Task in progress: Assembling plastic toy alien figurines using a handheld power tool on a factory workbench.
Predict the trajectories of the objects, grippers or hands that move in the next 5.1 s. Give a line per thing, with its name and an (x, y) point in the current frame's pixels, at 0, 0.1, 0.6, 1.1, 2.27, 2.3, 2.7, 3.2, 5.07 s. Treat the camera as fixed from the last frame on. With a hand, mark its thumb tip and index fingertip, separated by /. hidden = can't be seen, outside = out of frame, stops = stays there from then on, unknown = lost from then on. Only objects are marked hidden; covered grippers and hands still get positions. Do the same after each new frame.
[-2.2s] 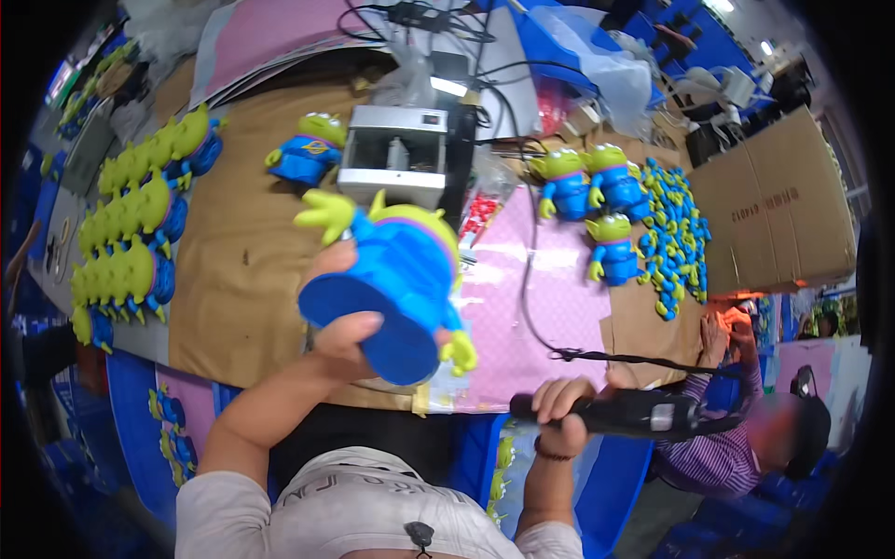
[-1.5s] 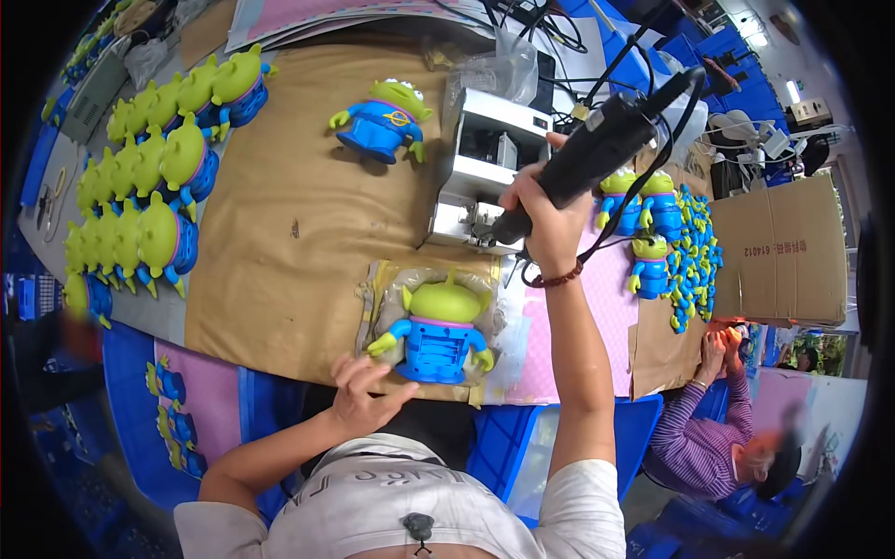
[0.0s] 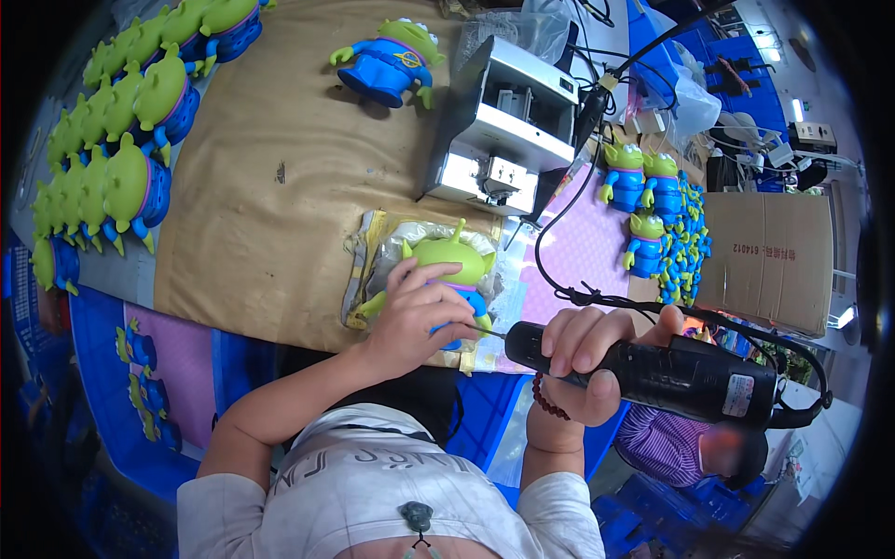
black electric screwdriver: (643, 375) (641, 368) (590, 357) (568, 364) (580, 338) (573, 337) (511, 361) (498, 361) (546, 442)
left hand: (463, 342)/(468, 321) (470, 351)/(481, 301) (435, 346)/(450, 271) (437, 341)/(448, 277) (397, 305)/(395, 268) (397, 304)/(395, 268) (400, 310)/(396, 272) (397, 310)/(388, 277) (410, 336)/(387, 289)
right hand: (601, 394)/(676, 294) (590, 387)/(676, 290) (500, 338)/(584, 297) (487, 349)/(552, 323) (468, 322)/(576, 231) (461, 324)/(567, 234) (432, 346)/(495, 314) (422, 344)/(488, 311) (469, 402)/(544, 394)

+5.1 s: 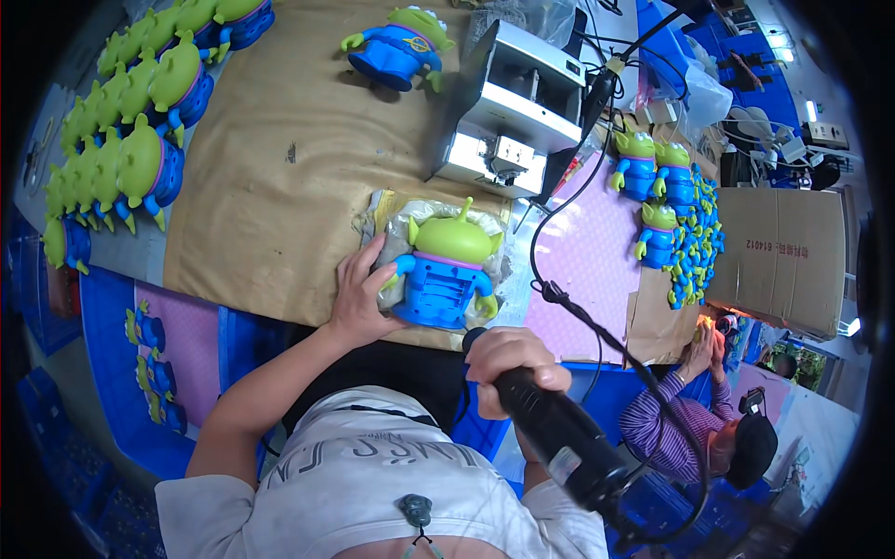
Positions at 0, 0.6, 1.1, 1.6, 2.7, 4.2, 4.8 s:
black electric screwdriver: (548, 422) (656, 285) (615, 121) (539, 409) (678, 406) (651, 378) (614, 416)
green and blue alien figurine: (445, 270) (445, 270) (445, 270) (445, 270) (405, 266) (76, 245) (76, 245)
green and blue alien figurine: hidden hidden hidden hidden hidden (634, 311) (603, 293)
left hand: (416, 317)/(391, 266) (414, 316)/(392, 265) (417, 317)/(394, 264) (420, 317)/(395, 264) (353, 282)/(343, 265) (114, 216)/(71, 230) (613, 335)/(616, 336)
right hand: (469, 379)/(545, 368) (557, 246)/(644, 201) (550, 131)/(591, 85) (434, 370)/(518, 325) (627, 411)/(724, 315) (625, 371)/(658, 341) (588, 417)/(614, 387)

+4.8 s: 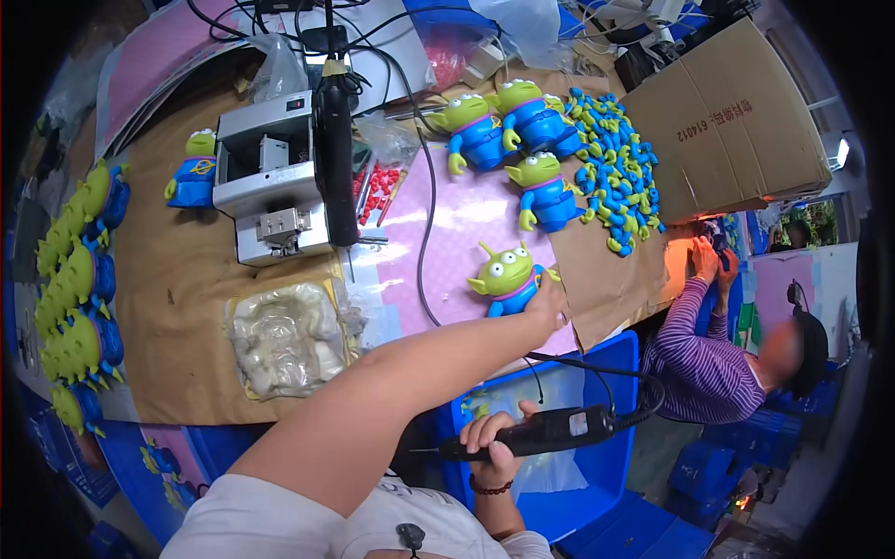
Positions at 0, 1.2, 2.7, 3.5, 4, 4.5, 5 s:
black electric screwdriver: (531, 435) (284, 127) (389, 267) (291, 446) (295, 464) (288, 436) (298, 400)
green and blue alien figurine: (513, 284) (302, 346) (310, 340) stops
left hand: (543, 324)/(552, 322) (309, 405)/(308, 385) (306, 372)/(286, 325) (291, 380)/(276, 372) (299, 390)/(285, 381) (311, 407)/(274, 342) (300, 373)/(285, 336)
right hand: (489, 448)/(525, 398) (239, 177)/(256, 117) (322, 268)/(378, 188) (259, 446)/(282, 337) (265, 462)/(284, 378) (255, 434)/(273, 342) (264, 380)/(242, 344)

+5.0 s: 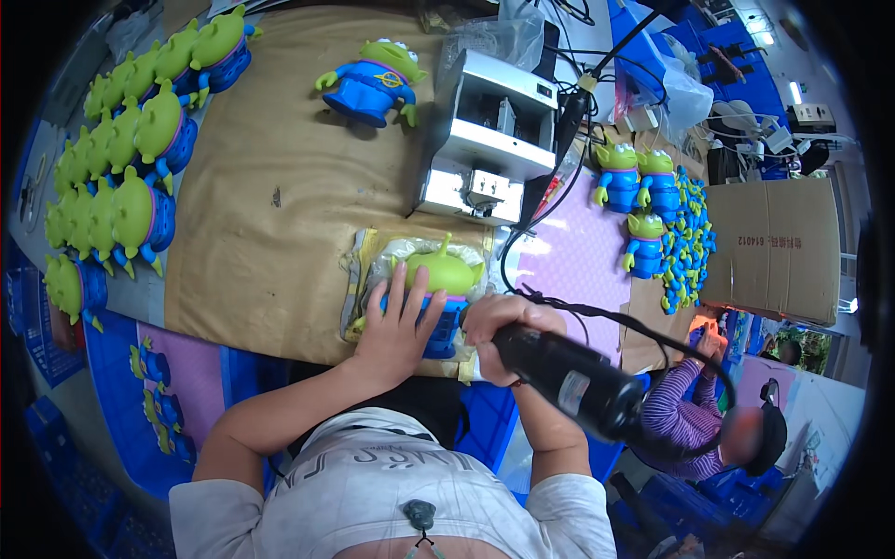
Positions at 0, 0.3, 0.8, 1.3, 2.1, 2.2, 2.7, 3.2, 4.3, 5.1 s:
black electric screwdriver: (559, 372) (554, 374) (634, 284) (583, 143) (518, 313) (506, 348) (498, 357) (511, 345) (570, 116) (555, 416)
left hand: (422, 331)/(437, 293) (422, 329)/(436, 294) (414, 357)/(397, 286) (391, 328)/(377, 284) (388, 323)/(383, 285) (388, 323)/(382, 285) (389, 324)/(384, 287) (400, 349)/(367, 286) (399, 346)/(378, 301) unknown
right hand: (468, 341)/(530, 312) (469, 342)/(521, 316) (528, 253)/(600, 203) (512, 155)/(550, 109) (412, 310)/(452, 239) (409, 324)/(445, 268) (409, 337)/(452, 296) (418, 329)/(452, 293) (514, 127)/(540, 99) (465, 397)/(517, 377)

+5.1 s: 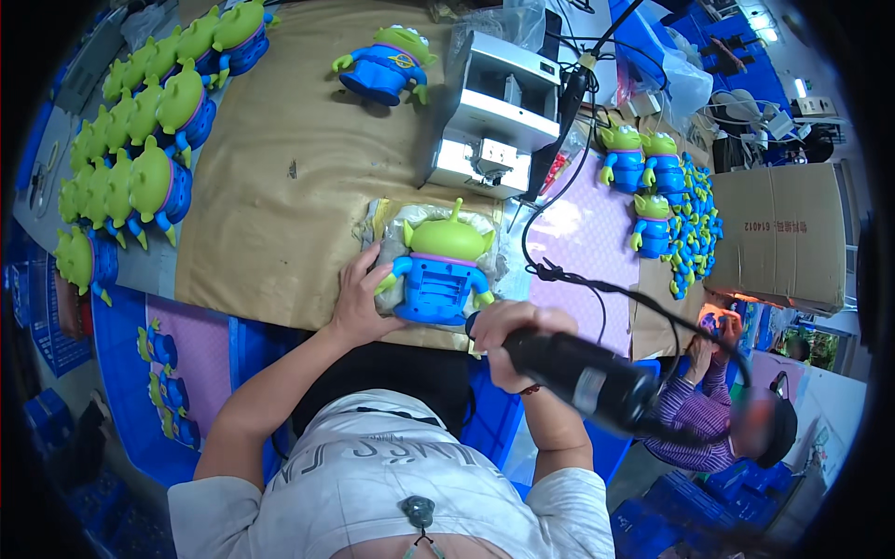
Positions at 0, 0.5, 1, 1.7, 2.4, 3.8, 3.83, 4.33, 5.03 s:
black electric screwdriver: (566, 366) (538, 402) (598, 93) (551, 340) (485, 401) (655, 290) (655, 291) (659, 333) (627, 381)
green and blue alien figurine: (441, 271) (441, 271) (441, 271) (441, 271) (441, 271) (110, 262) stops
right hand: (475, 351)/(526, 319) (462, 363)/(511, 342) (530, 96)/(567, 64) (447, 321)/(515, 244) (407, 366)/(436, 344) (644, 281)/(657, 246) (643, 283)/(657, 247) (630, 334)/(656, 302) (606, 372)/(627, 358)

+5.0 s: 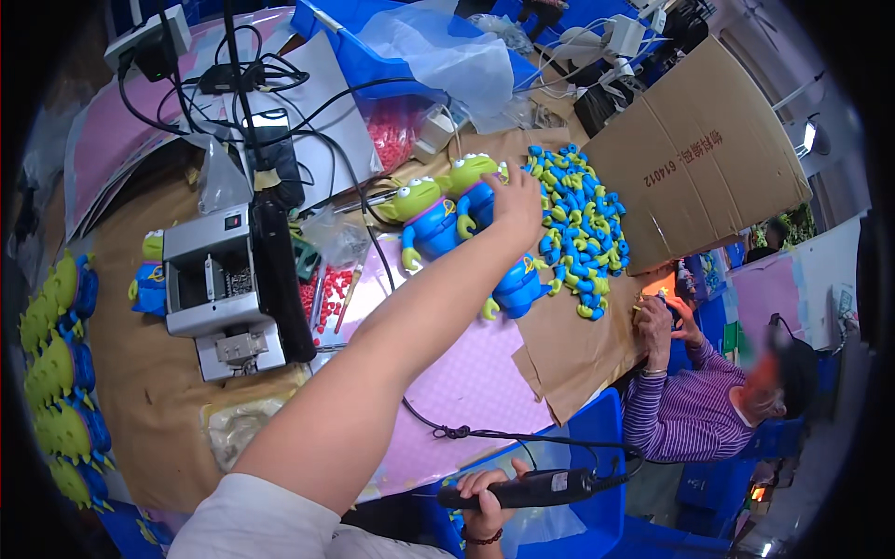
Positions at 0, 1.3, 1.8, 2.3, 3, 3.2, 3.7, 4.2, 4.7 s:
black electric screwdriver: (520, 491) (237, 352) (209, 319) (192, 278) (201, 292) (228, 385) (286, 507) (277, 552) (222, 423)
green and blue alien figurine: (482, 194) (261, 458) stops
left hand: (525, 211)/(529, 186) (254, 510)/(235, 488) (282, 490)/(285, 469) (280, 482)/(288, 464) (289, 482)/(289, 462) (282, 482)/(289, 462) (282, 480)/(288, 463) (283, 473)/(286, 457) (268, 497)/(235, 458)
right hand: (482, 495)/(517, 460) (197, 370)/(193, 318) (183, 368)/(187, 289) (154, 289)/(163, 230) (178, 333)/(192, 265) (198, 412)/(201, 324) (241, 488)/(224, 448) (244, 507)/(216, 503) (184, 409)/(180, 341)

